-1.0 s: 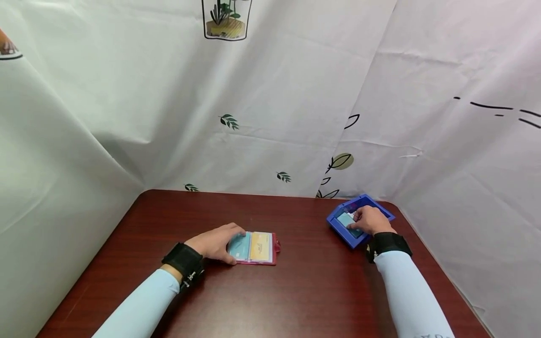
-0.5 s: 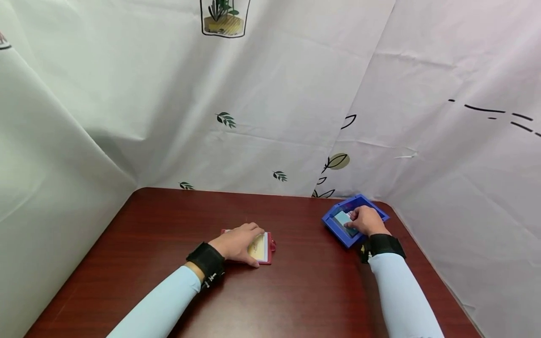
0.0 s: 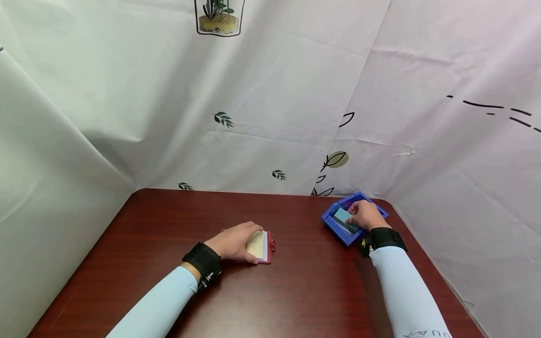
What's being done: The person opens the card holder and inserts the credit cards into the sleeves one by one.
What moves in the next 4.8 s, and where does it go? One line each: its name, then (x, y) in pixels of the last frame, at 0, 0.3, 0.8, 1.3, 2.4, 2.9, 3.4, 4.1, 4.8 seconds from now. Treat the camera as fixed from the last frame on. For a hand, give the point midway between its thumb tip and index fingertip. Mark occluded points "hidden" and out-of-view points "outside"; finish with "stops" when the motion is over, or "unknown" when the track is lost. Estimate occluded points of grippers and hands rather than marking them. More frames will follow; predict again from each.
teal credit card with black stripe: (345, 219) (345, 218) (348, 213) (343, 210) (274, 226) (256, 239) (251, 242) (239, 244) (236, 244)
left hand: (262, 248) (262, 246) (262, 246) (261, 248) (240, 245) (231, 251) stops
right hand: (350, 220) (350, 219) (353, 213) (348, 206) (279, 223) (260, 235) (256, 240) (245, 245) (242, 248)

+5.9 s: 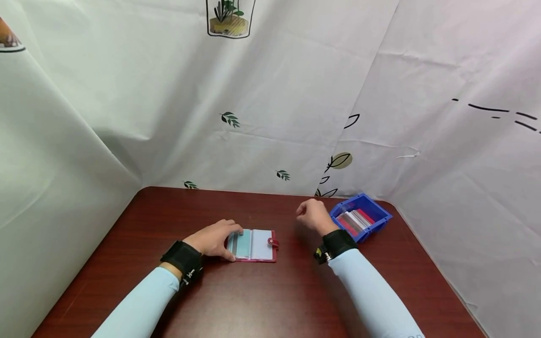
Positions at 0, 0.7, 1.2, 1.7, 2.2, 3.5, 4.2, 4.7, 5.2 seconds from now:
red credit card: (348, 225) (348, 225) (344, 221) (343, 219) (347, 215) (273, 221) (246, 239) (245, 241) (250, 248)
right hand: (299, 218) (345, 221) (351, 223) (354, 221) (354, 211) (279, 220) (248, 236) (244, 240) (246, 246)

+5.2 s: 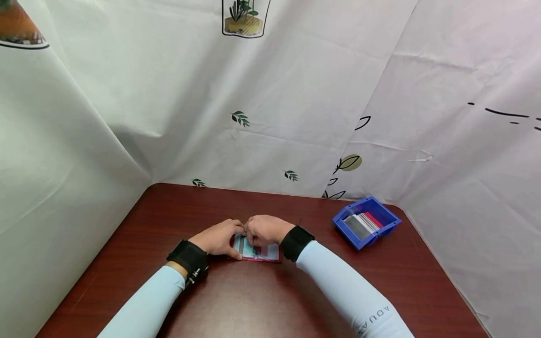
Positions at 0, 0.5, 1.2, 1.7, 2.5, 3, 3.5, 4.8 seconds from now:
red credit card: (260, 248) (263, 250) (266, 251) (267, 251) (269, 247) stops
black credit card: (358, 228) (358, 228) (358, 228) (358, 228) (354, 225) (352, 223) (353, 222) (346, 194)
left hand: (246, 249) (246, 249) (246, 248) (246, 248) (274, 249) (277, 253) (276, 248) (275, 249)
right hand: (254, 246) (254, 244) (256, 247) (259, 247) (352, 224) (358, 224) (361, 225) (351, 198)

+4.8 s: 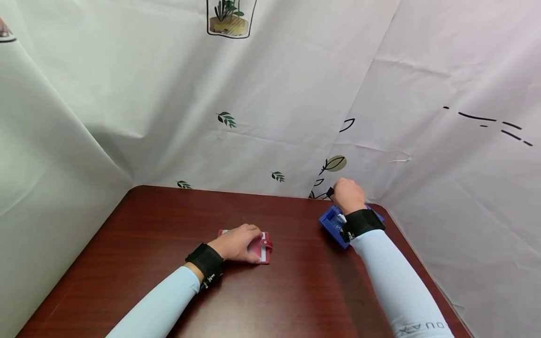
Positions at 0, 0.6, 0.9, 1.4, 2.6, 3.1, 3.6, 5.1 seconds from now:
red credit card: (256, 246) (253, 245) (251, 242) (246, 241) (232, 246) (232, 246) hidden hidden
black credit card: (331, 194) (309, 201) (295, 213) (272, 224) (251, 241) (248, 242) (239, 245) (235, 245)
left hand: (262, 250) (262, 246) (260, 245) (254, 245) (229, 253) (231, 251) stops
right hand: (336, 198) (311, 201) (298, 210) (273, 221) (255, 238) (253, 240) (246, 245) (281, 251)

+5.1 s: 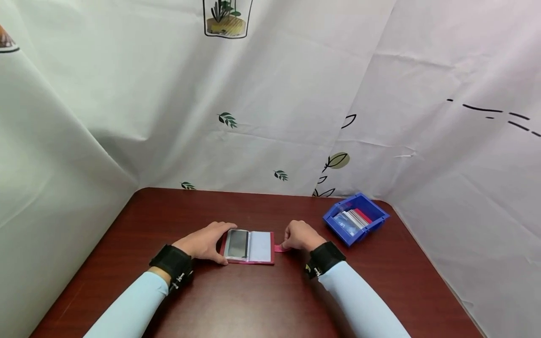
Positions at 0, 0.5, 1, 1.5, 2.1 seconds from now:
red card holder with clear sleeves: (249, 247) (251, 246) (268, 244) (273, 247) (270, 249)
left hand: (233, 247) (238, 242) (282, 241) stops
right hand: (285, 250) (286, 251) (287, 251) (279, 244) (271, 246)

